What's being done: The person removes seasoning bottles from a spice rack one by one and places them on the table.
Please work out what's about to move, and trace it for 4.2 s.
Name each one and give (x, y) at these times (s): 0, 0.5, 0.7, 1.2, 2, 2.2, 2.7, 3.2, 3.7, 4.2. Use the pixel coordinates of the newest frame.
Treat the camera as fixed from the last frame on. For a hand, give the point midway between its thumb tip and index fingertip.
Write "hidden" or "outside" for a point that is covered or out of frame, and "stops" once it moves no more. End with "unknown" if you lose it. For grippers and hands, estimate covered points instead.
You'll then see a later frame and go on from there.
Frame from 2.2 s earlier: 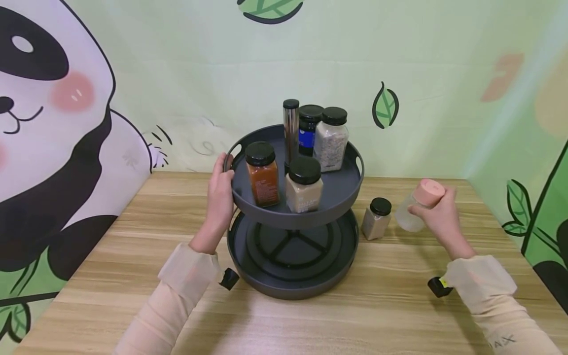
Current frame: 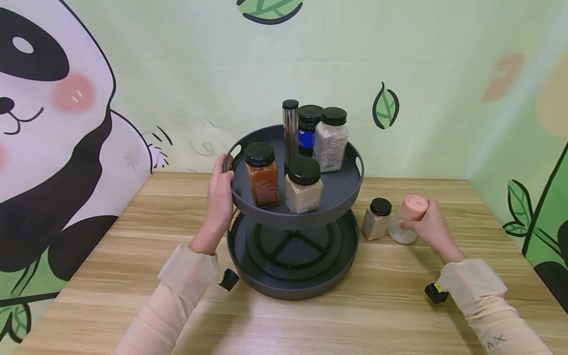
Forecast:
right hand: (397, 210) (397, 208) (398, 204) (403, 192) (390, 180) (384, 179) (368, 178) (347, 182) (328, 182) (314, 181)

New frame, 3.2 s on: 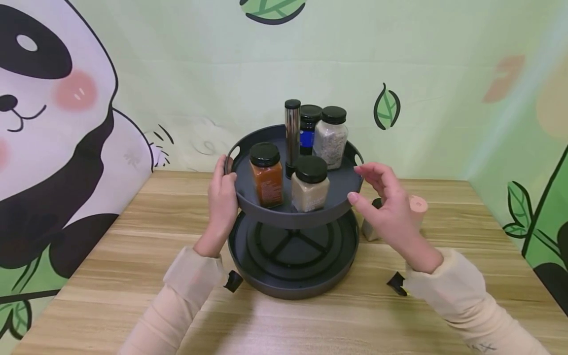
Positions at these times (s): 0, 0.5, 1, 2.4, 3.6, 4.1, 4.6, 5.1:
square jar of beige seasoning with black lid: (310, 185) (310, 185) (310, 185) (314, 185) (316, 180) (322, 176) (327, 172) (340, 163)
right hand: (348, 181) (329, 181) (315, 180) (307, 189) (308, 184) (313, 176) (318, 171) (329, 162)

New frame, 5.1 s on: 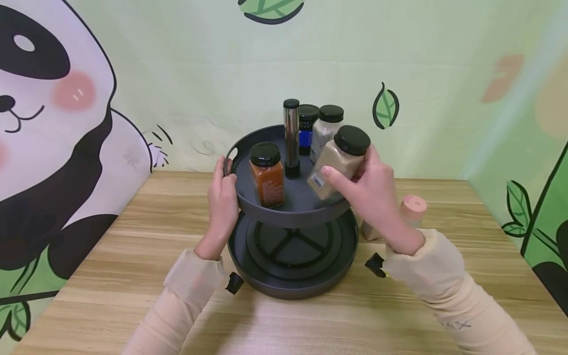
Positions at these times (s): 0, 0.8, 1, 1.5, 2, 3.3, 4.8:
square jar of beige seasoning with black lid: (338, 163) (365, 155) (374, 154) (390, 158) (401, 164) (403, 195) (413, 224)
right hand: (327, 161) (351, 152) (358, 150) (374, 155) (383, 162) (387, 190) (397, 216)

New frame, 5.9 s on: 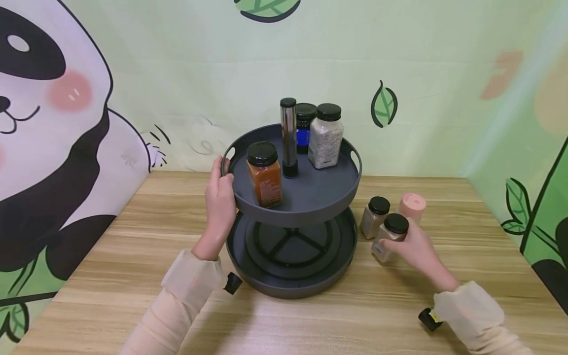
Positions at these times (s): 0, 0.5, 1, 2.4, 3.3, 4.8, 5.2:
square jar of beige seasoning with black lid: (390, 238) (385, 238) (383, 240) (378, 246) stops
right hand: (377, 228) (372, 229) (369, 230) (369, 220) (367, 197) (326, 179) (314, 179)

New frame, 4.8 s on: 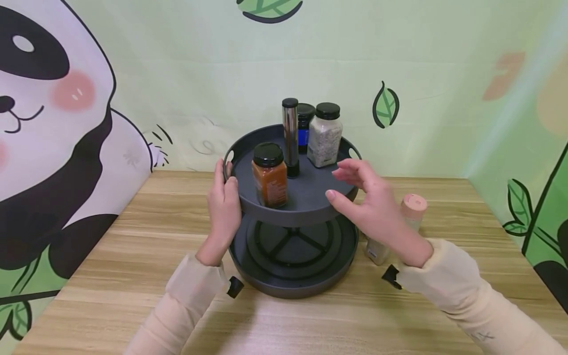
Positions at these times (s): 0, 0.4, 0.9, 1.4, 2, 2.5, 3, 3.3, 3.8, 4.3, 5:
square jar of red-orange spice with black lid: (270, 177) (270, 177) (270, 177) (270, 177) (270, 177) (285, 178) (287, 178) (287, 178) (289, 176) (293, 171) (302, 163)
left hand: (227, 167) (229, 170) (231, 173) (233, 173) (234, 176) (235, 178) unknown
right hand: (327, 179) (315, 179) (309, 178) (302, 177) (293, 173) (285, 173) (278, 174) (279, 175) (281, 174) (286, 168) (295, 160)

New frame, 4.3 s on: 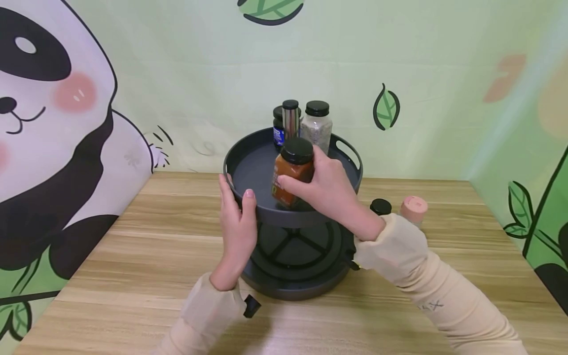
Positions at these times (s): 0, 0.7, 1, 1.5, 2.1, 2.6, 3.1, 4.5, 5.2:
square jar of red-orange spice with black lid: (293, 173) (303, 165) (315, 161) (336, 158) (354, 163) (367, 168) (382, 175) (413, 203) (421, 214)
right hand: (286, 169) (295, 162) (307, 158) (325, 156) (342, 159) (354, 163) (369, 170) (396, 198) (404, 207)

